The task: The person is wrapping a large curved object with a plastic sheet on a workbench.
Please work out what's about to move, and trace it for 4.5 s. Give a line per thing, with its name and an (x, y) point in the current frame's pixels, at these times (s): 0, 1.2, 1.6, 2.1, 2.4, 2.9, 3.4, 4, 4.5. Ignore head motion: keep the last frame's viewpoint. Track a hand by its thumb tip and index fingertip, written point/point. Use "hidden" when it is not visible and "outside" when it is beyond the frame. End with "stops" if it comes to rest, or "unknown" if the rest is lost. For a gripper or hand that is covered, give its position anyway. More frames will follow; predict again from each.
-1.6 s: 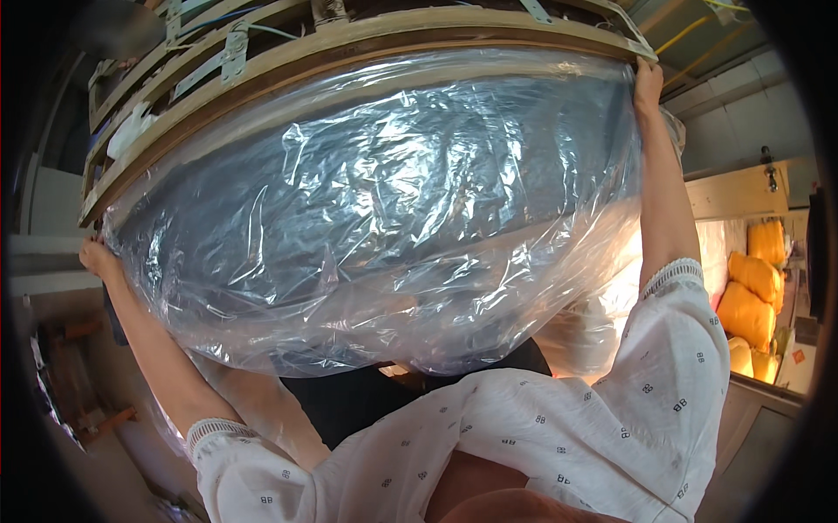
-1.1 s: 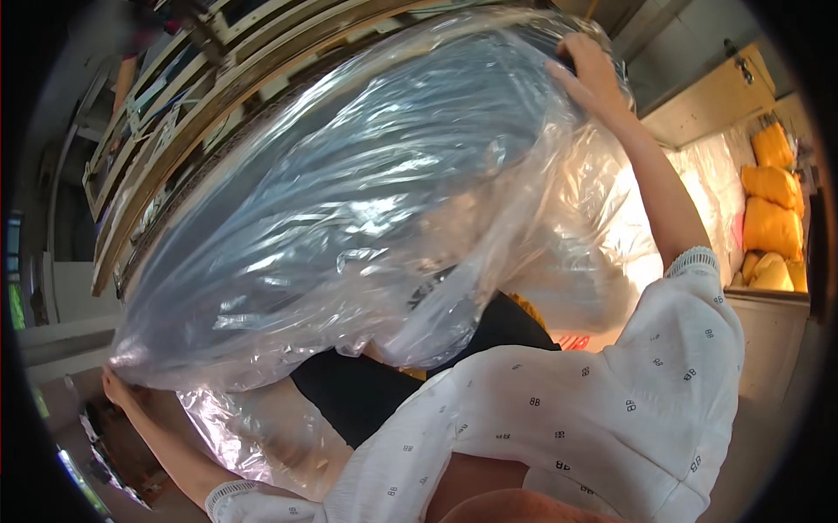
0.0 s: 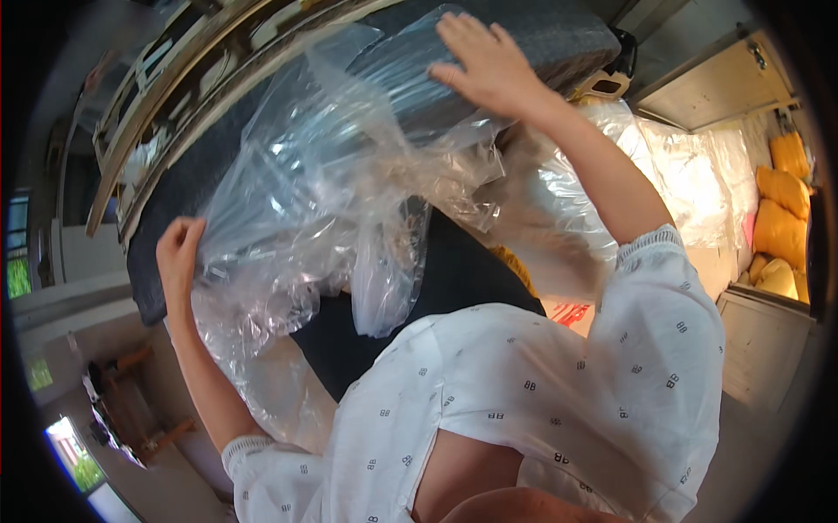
clear plastic sheet: (343, 190) (353, 180) (344, 180) (333, 169) (316, 164) (316, 161) (315, 161) (337, 179) (381, 205)
left hand: (200, 222)/(197, 230) (204, 186)/(200, 190) (183, 260)/(178, 262) (154, 296)/(158, 288) (161, 192)/(165, 189) (164, 153)/(164, 167) (148, 172)/(154, 181) (173, 268)/(179, 270) (279, 273)/(247, 264)
right hand: (437, 76)/(438, 32) (478, 47)/(478, 28) (448, 48)/(445, 27) outside outside outside outside (432, 33)/(443, 24) (446, 14)/(445, 0)

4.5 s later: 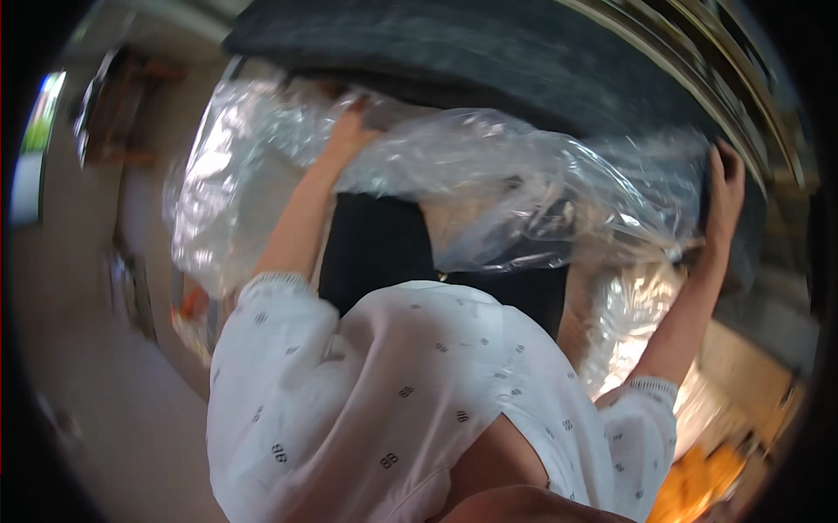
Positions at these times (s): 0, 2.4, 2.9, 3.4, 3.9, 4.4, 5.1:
clear plastic sheet: (524, 183) (382, 198) (248, 265) (202, 330) stops
left hand: (376, 133)/(359, 98) (289, 234)/(273, 222) (148, 348)/(139, 347) (215, 226)/(203, 210) (281, 234)/(286, 232) (222, 174)/(226, 180) (430, 33)/(432, 10)

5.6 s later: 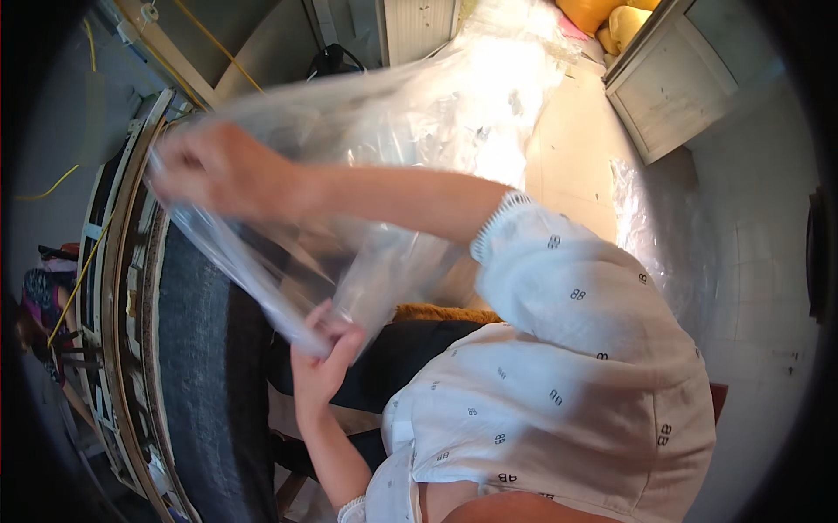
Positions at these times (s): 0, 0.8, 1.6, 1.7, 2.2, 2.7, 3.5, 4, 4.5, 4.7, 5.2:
clear plastic sheet: (367, 183) (285, 380) (269, 398) (272, 403) (269, 399) (276, 398) (271, 419) (224, 427) stops
clear plastic sheet: hidden hidden outside outside outside outside outside outside (335, 491) (345, 472) (352, 429)
left hand: (350, 345)/(334, 322) (218, 498)/(201, 500) (228, 493)/(214, 501) (225, 500)/(216, 507) (213, 505)/(212, 513) outside outside outside outside outside/(340, 520) (338, 469)/(318, 457)
right hand: (162, 194)/(183, 206) (245, 136)/(233, 128) (254, 122)/(234, 118) (250, 123)/(231, 119) (190, 156)/(187, 148) (189, 325)/(173, 323) (163, 387)/(147, 378) outside (334, 98)/(315, 110) (479, 68)/(436, 68) (324, 308)/(311, 304)

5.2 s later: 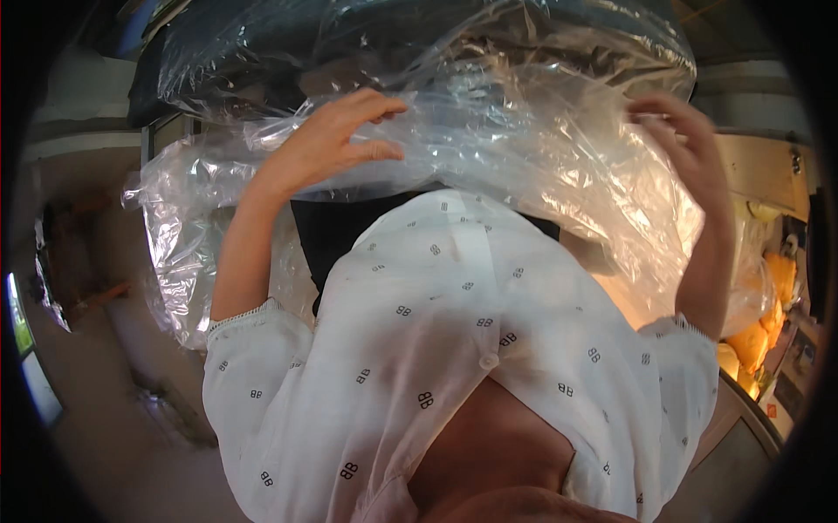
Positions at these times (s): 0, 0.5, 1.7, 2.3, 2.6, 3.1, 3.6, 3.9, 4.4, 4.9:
clear plastic sheet: (432, 46) (432, 46) (432, 46) (432, 46) (432, 46) (432, 46) outside outside (473, 8) (490, 5)
clear plastic sheet: (458, 150) (437, 143) (331, 40) (397, 67) (403, 64) (368, 49) (362, 49) (380, 58) (406, 133) (499, 86)
left hand: (395, 143)/(399, 113) (375, 116)/(371, 106) unknown
right hand: (660, 131)/(650, 114) (481, 161)/(479, 119) (709, 62)/(700, 52) (659, 16)/(659, 20) (657, 19)/(657, 24) (649, 4)/(648, 3) outside outside (630, 91)/(619, 67) (711, 153)/(711, 140)

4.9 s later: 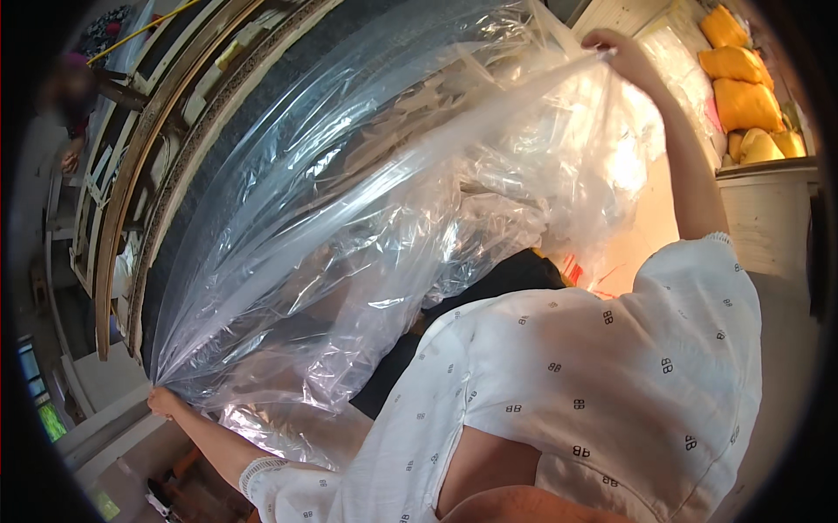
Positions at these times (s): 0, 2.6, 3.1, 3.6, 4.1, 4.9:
clear plastic sheet: (327, 144) (310, 214) (308, 186) (307, 171) (368, 172) (352, 299)
clear plastic sheet: (399, 216) (318, 244) (329, 206) (349, 198) (411, 174) (328, 334)
left hand: (152, 392)/(155, 395) (130, 347)/(133, 350) (134, 379)/(135, 370) (119, 380)/(123, 377) (202, 143)/(180, 125) (235, 453)/(230, 452)
right hand: (597, 51)/(585, 40) outside outside outside outside (480, 177)/(481, 174)

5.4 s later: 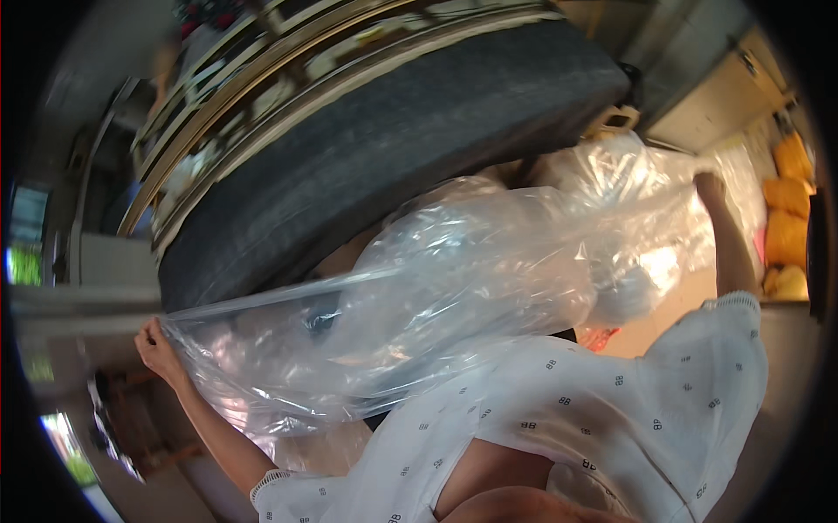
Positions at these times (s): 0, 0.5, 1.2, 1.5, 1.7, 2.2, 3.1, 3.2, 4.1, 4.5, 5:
clear plastic sheet: (432, 294) (465, 166) (387, 229) (374, 226) (391, 207) (386, 269) (397, 224) (397, 228) (425, 233) (444, 191) (434, 184)
clear plastic sheet: (432, 294) (474, 207) (407, 252) (393, 254) (405, 232) (394, 278) (423, 253) (423, 257) (455, 251) (462, 239) (449, 226)
left hand: (153, 318)/(153, 318) (173, 278)/(173, 282) (177, 253)/(175, 258) (175, 247)/(175, 251) (176, 242)/(175, 247) (170, 240)/(169, 243) (165, 263)/(161, 268) (162, 266)/(159, 270) (161, 267)/(160, 270) (166, 269)/(165, 272) (140, 348)/(138, 344)
right hand: (700, 179)/(701, 181) (603, 52)/(603, 44) (574, 22)/(580, 19) (307, 172)/(297, 161) (311, 316)/(282, 307) (695, 230)/(690, 218) (598, 201)/(596, 180) (590, 208)/(588, 187) (577, 247)/(581, 240) (599, 69)/(590, 64) (523, 42)/(526, 39)

